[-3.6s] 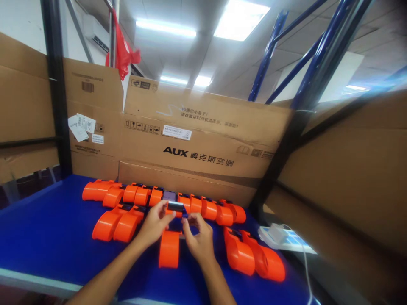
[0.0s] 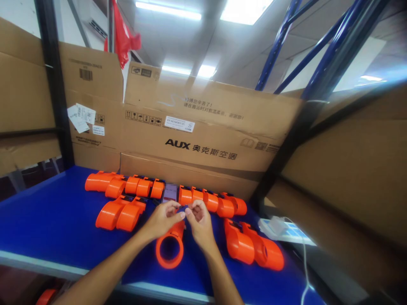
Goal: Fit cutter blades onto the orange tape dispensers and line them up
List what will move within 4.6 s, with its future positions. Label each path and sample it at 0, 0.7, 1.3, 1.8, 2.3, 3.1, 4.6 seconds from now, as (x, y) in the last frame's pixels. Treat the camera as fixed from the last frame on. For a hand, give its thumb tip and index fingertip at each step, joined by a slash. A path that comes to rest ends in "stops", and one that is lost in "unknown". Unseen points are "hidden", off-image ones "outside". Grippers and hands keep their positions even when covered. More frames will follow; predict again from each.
orange tape dispenser: (171, 243) (169, 241) (154, 202) (156, 208) (160, 212) (156, 212) (169, 232)
blue plastic side piece: (182, 209) (181, 207) (137, 178) (141, 180) (149, 183) (144, 182) (170, 203)
blue plastic guard plate: hidden hidden hidden hidden hidden (169, 245) (189, 204)
left hand: (185, 213)/(184, 207) (182, 208)/(182, 202) (135, 175)/(149, 177) (140, 176)/(150, 181) (149, 181)/(155, 183) (146, 178)/(156, 179) (172, 200)/(178, 193)
right hand: (186, 209)/(192, 208) (189, 206)/(189, 203) (139, 285)/(136, 255) (156, 249)/(153, 241) (166, 234)/(161, 232) (159, 257)/(164, 246) (198, 206)/(197, 199)

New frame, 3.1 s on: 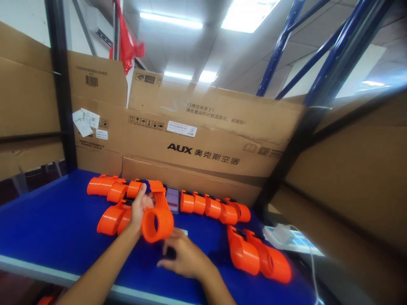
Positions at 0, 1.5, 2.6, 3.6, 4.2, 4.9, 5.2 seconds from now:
orange tape dispenser: (158, 218) (171, 240) (183, 233) (183, 228) (171, 205) (170, 206) (188, 228)
blue plastic side piece: (146, 186) (172, 208) (175, 204) hidden hidden hidden hidden
blue plastic guard plate: (170, 252) (191, 210) (193, 207) (182, 206) (184, 216) (183, 216) (187, 205)
left hand: (148, 182)/(158, 184) (174, 206)/(180, 199) (173, 203)/(172, 196) (174, 202)/(171, 194) (177, 207)/(173, 192) (176, 206)/(171, 193) (177, 209)/(177, 192)
right hand: (160, 266)/(165, 254) (200, 212)/(199, 204) (197, 212)/(196, 203) (191, 215)/(189, 206) (184, 224)/(190, 205) (184, 226)/(191, 204) (198, 216)/(194, 206)

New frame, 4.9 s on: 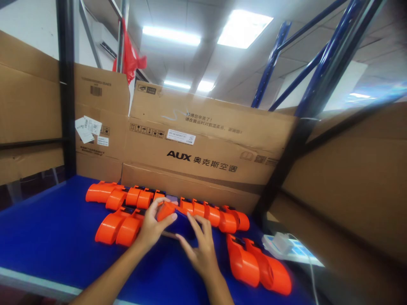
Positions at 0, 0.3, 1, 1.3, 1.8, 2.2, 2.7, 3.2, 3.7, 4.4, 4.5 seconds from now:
orange tape dispenser: (169, 213) (187, 236) (183, 221) (170, 219) (67, 223) (83, 233) (79, 236) stops
orange tape dispenser: (104, 193) (104, 193) (104, 193) (104, 193) (104, 193) (104, 193) (109, 193) (115, 171) (182, 234) (182, 236) (177, 224)
blue plastic guard plate: (182, 224) (186, 212) (200, 201) (191, 200) hidden hidden hidden hidden hidden hidden hidden
left hand: (176, 214)/(170, 200) (177, 217)/(176, 199) (182, 224)/(180, 201) (170, 224)/(169, 203) (69, 229)/(76, 208) (83, 230)/(92, 219) (105, 196)/(118, 183) (113, 180)/(123, 162) (171, 251)/(196, 224) (186, 216)/(188, 217) (177, 207)/(179, 210)
right hand: (183, 233)/(190, 212) (197, 224)/(193, 213) (196, 220)/(192, 227) (191, 226)/(187, 219) (192, 228)/(184, 229) (193, 229)/(185, 229) (194, 228)/(186, 231) (193, 228)/(187, 235) (196, 218)/(194, 208) (197, 217)/(201, 208) (194, 218)/(196, 210)

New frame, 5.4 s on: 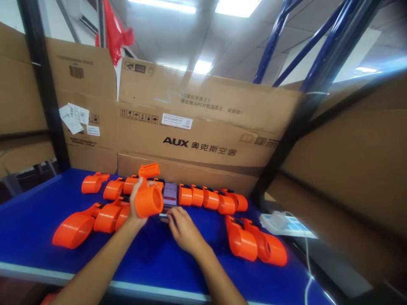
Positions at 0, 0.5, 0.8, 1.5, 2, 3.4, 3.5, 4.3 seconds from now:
orange tape dispenser: (149, 196) (156, 203) (163, 208) (169, 222) (167, 223) (170, 223) (169, 221) (171, 225)
silver cutter blade: (165, 216) (174, 206) (178, 201) (191, 187) (190, 190) (186, 190) (182, 189) (181, 190)
left hand: (143, 178)/(153, 183) (152, 181)/(158, 190) (162, 187)/(164, 194) (172, 194)/(171, 195) (171, 193)/(171, 197) (171, 193)/(171, 196) (170, 193)/(170, 196) (173, 195)/(175, 195)
right hand: (170, 216)/(166, 216) (163, 215)/(159, 214) (172, 214)/(169, 212) (196, 191)/(195, 190) (195, 192)/(194, 190) (190, 194)/(189, 191) (193, 193)/(191, 190) (190, 195)/(188, 195)

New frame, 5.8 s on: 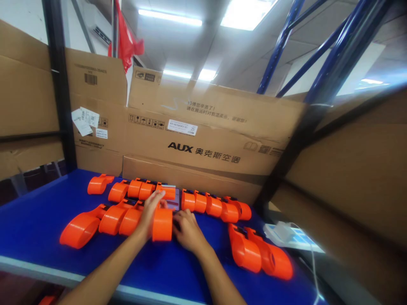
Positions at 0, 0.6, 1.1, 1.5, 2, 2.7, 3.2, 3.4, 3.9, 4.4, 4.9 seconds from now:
orange tape dispenser: hidden (172, 231) (172, 235) (172, 235) (176, 239) (174, 245) (173, 244) (172, 242) (172, 242) (172, 238) (172, 236)
silver cutter blade: hidden (177, 195) (179, 197) (179, 197) (179, 200) (184, 207) (183, 205) (183, 203) (182, 203) (178, 198) (176, 198)
black blade holder: (177, 224) (191, 198) (182, 201) (182, 201) (179, 204) (183, 211) (182, 209) (182, 207) (181, 207) (178, 202) (176, 201)
right hand: (174, 224)/(169, 218) (191, 203)/(192, 195) (186, 207)/(185, 198) (186, 207)/(184, 199) (188, 206)/(186, 193) (207, 254)/(210, 245) (200, 247)/(190, 236) (191, 239)/(179, 222) (189, 237)/(189, 230) (194, 199)/(196, 201) (187, 207)/(189, 205)

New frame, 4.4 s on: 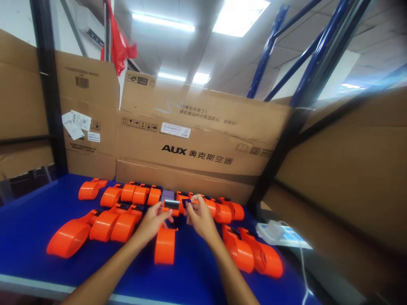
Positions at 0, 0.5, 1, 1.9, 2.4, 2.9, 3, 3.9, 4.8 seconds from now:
orange tape dispenser: (165, 241) (166, 239) (166, 241) (165, 244) (164, 245) (165, 246) (165, 246) (165, 247) (167, 258)
blue plastic side piece: (186, 203) (182, 207) (181, 213) (181, 214) (182, 214) (183, 215) (182, 215) (180, 216) hidden
left hand: (173, 209)/(172, 206) (172, 208)/(171, 207) (173, 209)/(172, 207) (174, 212)/(173, 206) (175, 212)/(174, 207) (175, 212)/(174, 206) (175, 212)/(174, 207) (176, 213)/(175, 209) (181, 223)/(181, 210)
right hand: (187, 202)/(189, 203) (181, 210)/(183, 207) (178, 214)/(182, 216) (179, 217)/(185, 222) (180, 218)/(184, 222) (181, 219)/(184, 224) (181, 218)/(184, 224) (180, 220)/(182, 226) (181, 213)/(183, 214)

